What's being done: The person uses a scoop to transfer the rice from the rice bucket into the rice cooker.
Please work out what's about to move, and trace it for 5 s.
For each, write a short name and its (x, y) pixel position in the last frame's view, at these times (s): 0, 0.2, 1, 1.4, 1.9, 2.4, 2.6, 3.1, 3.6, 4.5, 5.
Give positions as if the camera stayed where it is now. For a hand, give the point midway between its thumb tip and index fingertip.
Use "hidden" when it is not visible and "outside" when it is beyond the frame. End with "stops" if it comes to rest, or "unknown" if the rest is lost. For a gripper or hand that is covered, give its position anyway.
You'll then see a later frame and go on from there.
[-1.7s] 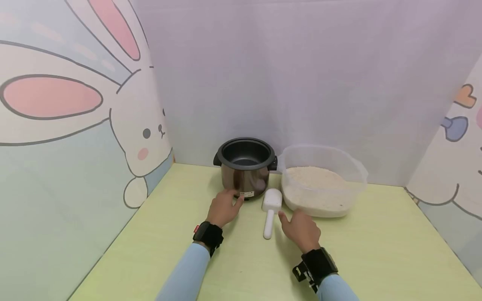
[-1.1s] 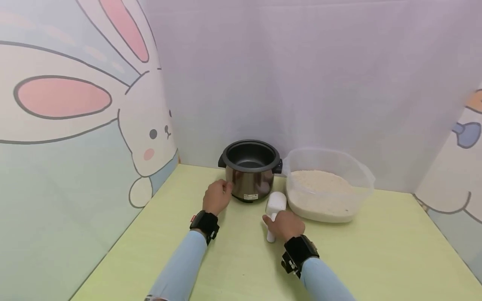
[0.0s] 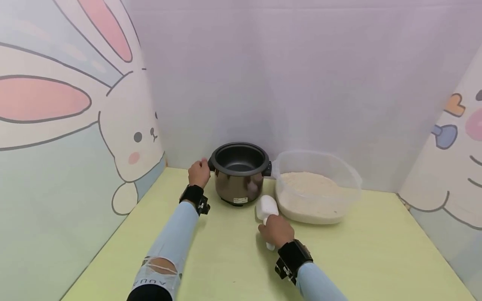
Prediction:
white plastic rice scoop: (268, 211) (269, 213) (277, 216) (277, 219) (275, 212) (283, 176) (289, 163) (312, 152) (325, 170) (320, 177) (313, 181)
right hand: (268, 230) (271, 231) (285, 233) (287, 230) (285, 226) (292, 195) (298, 181) (322, 169) (330, 182) (326, 188) (322, 191)

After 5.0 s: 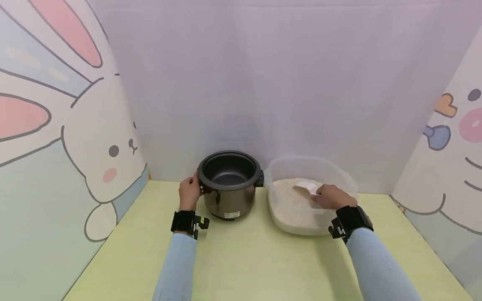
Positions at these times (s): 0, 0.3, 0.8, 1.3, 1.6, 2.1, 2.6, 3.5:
white plastic rice scoop: (308, 189) (304, 192) (300, 195) (296, 199) (294, 197) (292, 194) (298, 178) (277, 137)
right hand: (318, 199) (316, 201) (311, 204) (307, 203) (308, 200) (310, 197) (313, 184) (285, 146)

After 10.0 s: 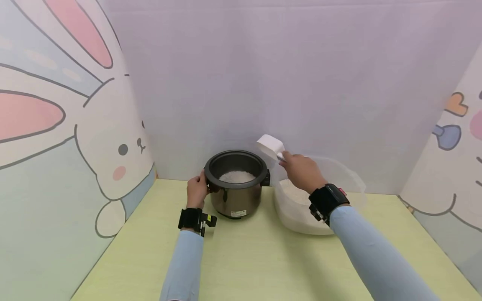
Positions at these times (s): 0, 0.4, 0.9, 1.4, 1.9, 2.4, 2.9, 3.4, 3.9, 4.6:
white plastic rice scoop: (272, 148) (295, 155) (312, 170) (310, 178) (310, 179) (323, 178) (328, 181) (320, 186) (316, 188) (309, 193)
right hand: (286, 163) (308, 172) (320, 183) (319, 189) (320, 190) (331, 192) (335, 194) (331, 197) (326, 200) (319, 199)

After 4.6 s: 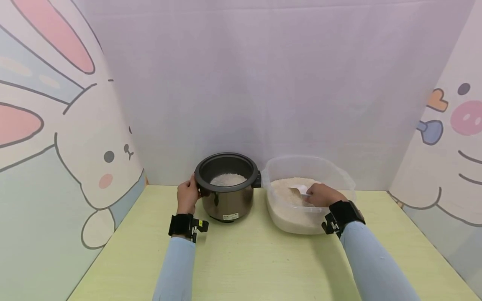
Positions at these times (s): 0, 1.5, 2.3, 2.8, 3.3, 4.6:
white plastic rice scoop: (300, 192) (288, 191) (285, 189) (286, 183) (293, 175) (255, 130)
right hand: (311, 198) (301, 198) (301, 195) (302, 190) (306, 183) (266, 144)

